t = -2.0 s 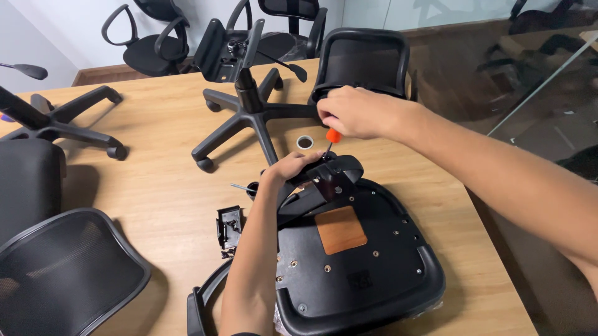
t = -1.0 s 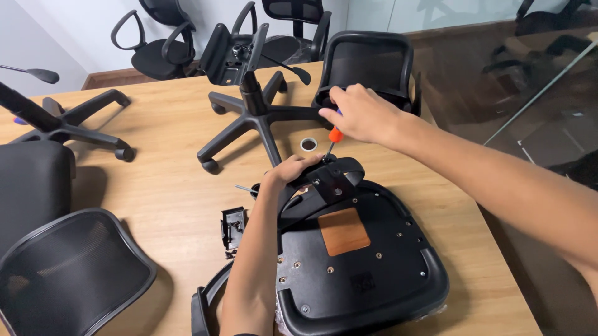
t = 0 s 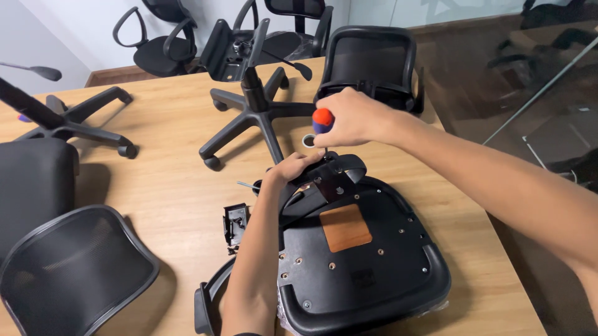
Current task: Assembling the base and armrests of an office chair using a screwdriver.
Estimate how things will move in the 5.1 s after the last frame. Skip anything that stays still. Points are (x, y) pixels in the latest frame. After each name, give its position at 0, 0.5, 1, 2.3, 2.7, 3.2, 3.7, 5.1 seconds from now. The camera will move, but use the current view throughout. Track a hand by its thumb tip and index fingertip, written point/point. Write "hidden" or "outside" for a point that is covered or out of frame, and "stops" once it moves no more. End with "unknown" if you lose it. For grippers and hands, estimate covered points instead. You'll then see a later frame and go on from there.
orange and blue screwdriver: (323, 128) (337, 128) (334, 131) (343, 153) (336, 151) (333, 161) (336, 150) (322, 183)
black loop armrest: (317, 186) (317, 187) (316, 186) (315, 189) (316, 192) (316, 193) (316, 195) (324, 201)
black metal bracket plate: (335, 183) (335, 183) (335, 183) (335, 183) (334, 190) (335, 192) (334, 193) (316, 283)
left hand: (323, 152)/(318, 175) (323, 153)/(319, 173) (322, 152)/(319, 173) (322, 156)/(317, 176) (321, 158)/(319, 178) (324, 162)/(321, 179) (325, 163)/(320, 182) (339, 244)/(333, 221)
right hand: (319, 142)/(328, 123) (339, 133)/(339, 103) (318, 115)/(334, 99) (333, 132)/(332, 118) (327, 164)/(334, 150) (331, 168)/(331, 160) (330, 161)/(335, 153) (317, 195)/(318, 190)

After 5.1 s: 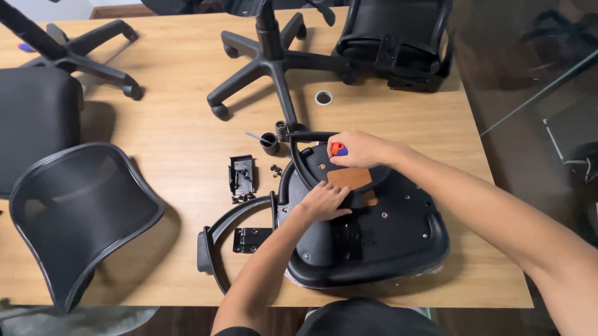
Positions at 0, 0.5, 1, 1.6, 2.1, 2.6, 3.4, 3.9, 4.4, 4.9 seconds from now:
orange and blue screwdriver: (340, 150) (312, 154) (256, 177) (235, 202) (242, 204) (270, 167) (294, 180) (266, 209) (273, 230) (278, 224)
black metal bracket plate: (347, 239) (347, 239) (347, 239) (347, 239) (347, 239) (347, 239) (280, 206) (257, 230) (236, 243) (235, 240)
left hand: (349, 212)/(345, 189) (328, 188)/(325, 181) (255, 193)/(250, 185) (224, 215)/(224, 218) (222, 213)/(218, 215) (314, 222)/(296, 215) (288, 201)/(268, 195) (237, 228)/(240, 224) (230, 246)/(230, 240) (231, 243)/(226, 236)
right hand: (334, 162)/(334, 157) (309, 166)/(307, 161) (246, 187)/(252, 181) (231, 209)/(229, 204) (237, 212)/(237, 207) (263, 175)/(262, 171) (287, 189)/(288, 184) (262, 220)/(258, 215) (247, 256)/(246, 231) (252, 255)/(249, 227)

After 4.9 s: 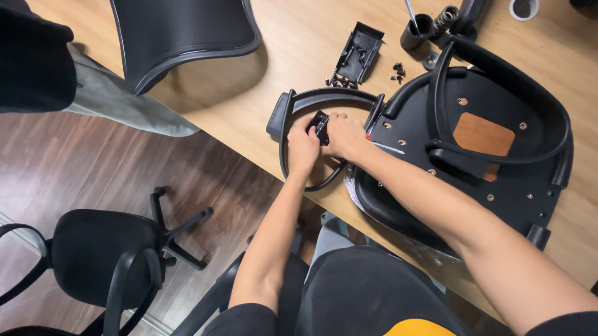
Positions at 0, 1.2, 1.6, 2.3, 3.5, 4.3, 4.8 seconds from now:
orange and blue screwdriver: (367, 138) (444, 99) (444, 119) (348, 118) (348, 108) (348, 103) (350, 103)
black loop armrest: (497, 108) (498, 105) (487, 104) (374, 104) (316, 132) (318, 125) (319, 125)
left hand: (311, 126)/(310, 117) (419, 93)/(416, 92) (422, 101)/(407, 101) (324, 87)/(323, 79) (296, 90)/(308, 81) (309, 84)/(306, 78) (305, 96)/(301, 78)
right hand: (324, 150)/(337, 122) (435, 109)/(449, 101) (424, 130)/(441, 137) (325, 119)/(333, 114) (349, 113)/(352, 100) (352, 112)/(352, 97) (354, 110)/(353, 98)

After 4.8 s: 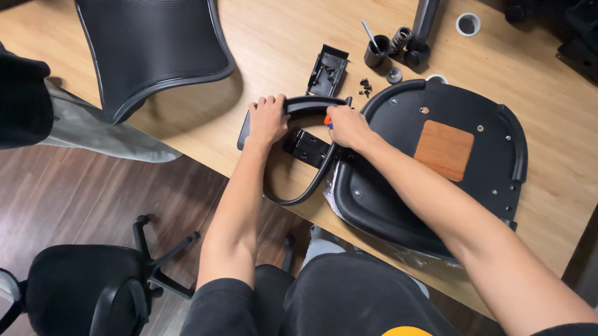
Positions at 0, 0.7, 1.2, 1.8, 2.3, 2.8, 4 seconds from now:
orange and blue screwdriver: (330, 122) (374, 114) (429, 147) (444, 146) (464, 141) (476, 111) (467, 93)
black loop armrest: (301, 146) (289, 136) stops
black chair seat with brown patch: (430, 172) (430, 172) (434, 178) (445, 188) (463, 196) (472, 198) (474, 192)
left hand: (287, 118)/(282, 101) (348, 101)/(354, 94) (394, 121)/(401, 90) (414, 126)/(413, 95) (424, 127)/(434, 103) (415, 128)/(421, 104) (420, 122)/(418, 104)
right hand: (334, 129)/(333, 118) (371, 118)/(375, 111) (414, 147)/(429, 146) (433, 142)/(444, 148) (454, 139)/(463, 142) (468, 94)/(469, 97) (472, 70)/(477, 86)

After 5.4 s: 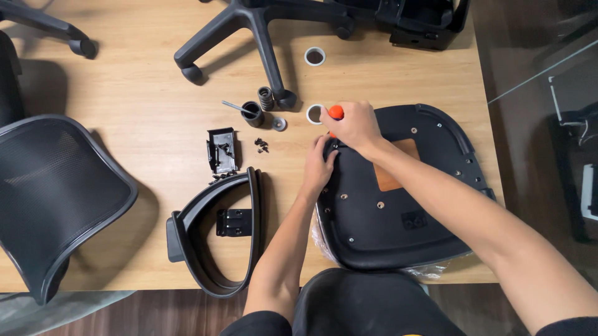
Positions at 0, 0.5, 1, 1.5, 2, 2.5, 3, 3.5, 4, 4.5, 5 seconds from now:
orange and blue screwdriver: (335, 122) (331, 131) (341, 133) (335, 134) (336, 135) (341, 132) (340, 135) (345, 126) (342, 129) (340, 130) (338, 133)
left hand: (336, 151)/(330, 135) (337, 147)/(309, 134) (344, 152)/(319, 142) stops
right hand: (321, 108)/(338, 119) (321, 122)/(328, 119) (343, 133)/(347, 121) (344, 136)/(338, 126) (341, 131)/(340, 127) (335, 121)/(347, 113) (338, 137)/(336, 125) (337, 98)/(351, 118) (335, 119)/(349, 112) (340, 124)/(331, 117) (331, 120)/(341, 122)

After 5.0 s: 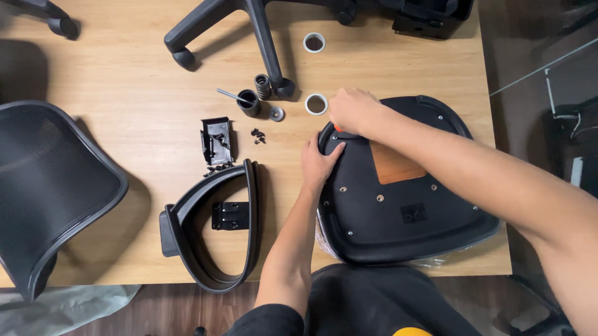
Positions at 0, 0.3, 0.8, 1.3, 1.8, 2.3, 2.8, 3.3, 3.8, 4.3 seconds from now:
right hand: (331, 111)/(340, 113) (332, 117)/(331, 114) (334, 123)/(325, 110) (337, 110)/(348, 108) (349, 123)/(339, 110) (341, 113)/(350, 100) (351, 122)/(339, 117) (342, 116)/(359, 107) (339, 120)/(324, 112) (336, 113)/(346, 109)

